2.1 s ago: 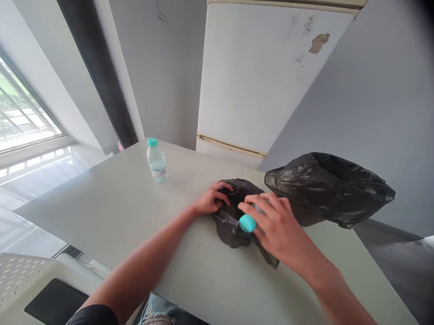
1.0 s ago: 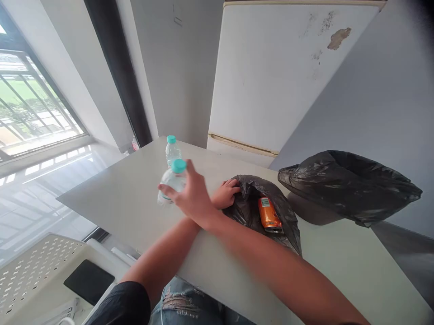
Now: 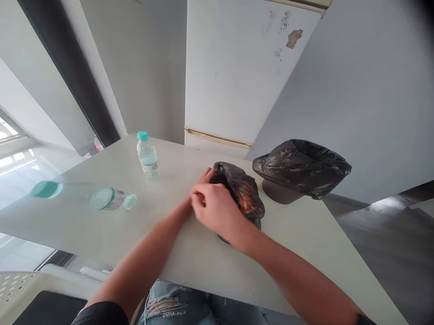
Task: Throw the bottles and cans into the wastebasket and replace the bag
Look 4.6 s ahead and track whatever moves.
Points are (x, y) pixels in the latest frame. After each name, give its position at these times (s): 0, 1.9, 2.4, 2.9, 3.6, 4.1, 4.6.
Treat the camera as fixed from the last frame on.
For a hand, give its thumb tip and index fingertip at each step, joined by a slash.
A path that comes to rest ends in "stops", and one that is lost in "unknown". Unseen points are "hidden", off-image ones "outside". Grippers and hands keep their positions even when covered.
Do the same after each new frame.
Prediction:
clear plastic bottle with teal cap: (92, 196) outside (111, 190) (112, 182) stops
orange soda can: (248, 203) (244, 199) (243, 195) (247, 198) (259, 193) (175, 175) (174, 171)
loose black plastic bag: (239, 196) (238, 208) (238, 208) (238, 208) (242, 210) (246, 202) (235, 208)
left hand: (212, 186)/(218, 178) outside (135, 194)/(116, 190) unknown
right hand: (195, 195)/(192, 204) (228, 211)/(226, 212) (242, 202)/(239, 204) (258, 194)/(250, 195) (262, 194)/(270, 187) (171, 173)/(174, 160) (220, 180)/(217, 186)

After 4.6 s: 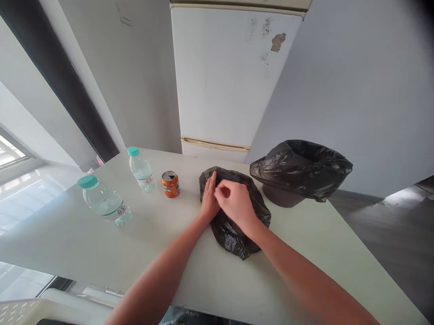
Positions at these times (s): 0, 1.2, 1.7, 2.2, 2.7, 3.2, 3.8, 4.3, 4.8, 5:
orange soda can: hidden (261, 219) (161, 211) (154, 210) stops
loose black plastic bag: (235, 217) (231, 211) (250, 215) (238, 229) (235, 247) (226, 229) (270, 244) (267, 251) (257, 250) (255, 246)
left hand: (213, 190)/(215, 182) (218, 198)/(221, 189) (223, 199)/(228, 196) (219, 195)/(223, 195) (229, 192)/(223, 192) unknown
right hand: (215, 190)/(213, 197) (267, 200)/(251, 199) (156, 228)/(152, 201) (228, 201)/(223, 197) (259, 245)/(254, 239) (281, 209)/(276, 209) (345, 239)/(330, 226) (299, 241)/(287, 225) (275, 227)/(269, 211) (277, 226)/(272, 210)

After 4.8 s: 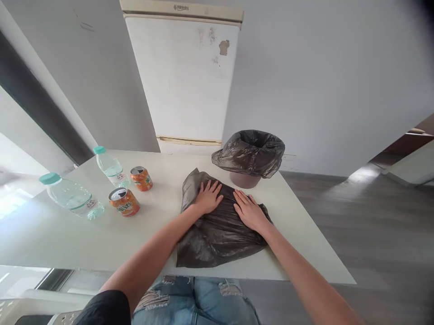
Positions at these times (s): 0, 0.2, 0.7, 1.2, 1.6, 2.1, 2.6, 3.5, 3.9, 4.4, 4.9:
loose black plastic bag: (219, 224) (218, 221) (215, 213) (208, 207) (206, 240) (204, 231) (204, 213) (202, 211) (202, 212) (201, 212) (207, 230)
left hand: (223, 195)/(221, 184) (201, 185)/(198, 175) (207, 239)/(209, 218) (182, 231)/(186, 218) (188, 272)/(208, 259) (177, 262)/(190, 259) (186, 195)/(182, 187) (192, 206)/(192, 192) (180, 202)/(176, 191) (234, 248)/(225, 227) (198, 286)/(202, 271)
right hand: (234, 204)/(233, 193) (236, 203)/(235, 192) (239, 201)/(240, 191) (249, 204)/(248, 207) (237, 285)/(224, 259) (233, 260)/(218, 255) (216, 199)/(218, 194) (210, 221)/(207, 202) (214, 214)/(207, 199) (225, 203)/(225, 208) (224, 196)/(221, 197)

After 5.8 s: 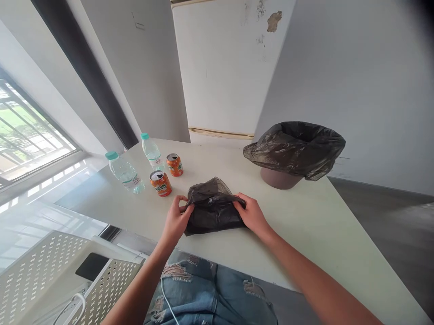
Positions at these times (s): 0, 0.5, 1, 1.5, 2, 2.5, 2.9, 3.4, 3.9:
left hand: (193, 204)/(188, 204) (187, 196)/(188, 192) (215, 217)/(211, 198) (205, 229)/(208, 221) (198, 206)/(203, 202) (207, 213)/(212, 206) (208, 202)/(212, 192) (223, 221)/(225, 202) (215, 218)/(218, 200)
right hand: (232, 201)/(231, 205) (230, 203)/(230, 200) (225, 227)/(217, 204) (235, 226)/(224, 211) (231, 204)/(231, 199) (231, 220)/(220, 208) (230, 202)/(227, 203) (223, 214)/(219, 198) (226, 215)/(225, 197)

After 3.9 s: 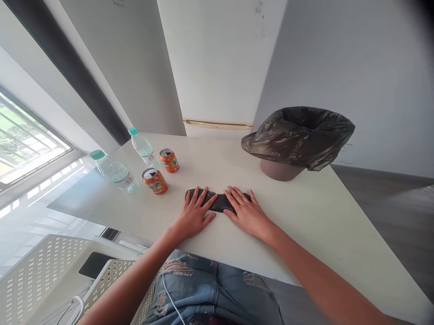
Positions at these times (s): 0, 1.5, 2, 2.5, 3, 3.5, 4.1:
loose black plastic bag: (218, 201) (234, 193) (238, 187) (265, 186) (328, 235) (330, 241) (317, 248)
left hand: (214, 214)/(216, 195) (234, 199)/(228, 174) (237, 190)/(234, 179) (222, 175)/(220, 181) (225, 177)/(222, 183) (222, 181)/(209, 190) (217, 188)/(205, 192)
right hand: (224, 210)/(224, 191) (235, 194)/(235, 184) (238, 192)/(240, 178) (273, 184)/(273, 171) (314, 246)/(310, 214) (301, 227)/(302, 207) (289, 141)/(294, 135)

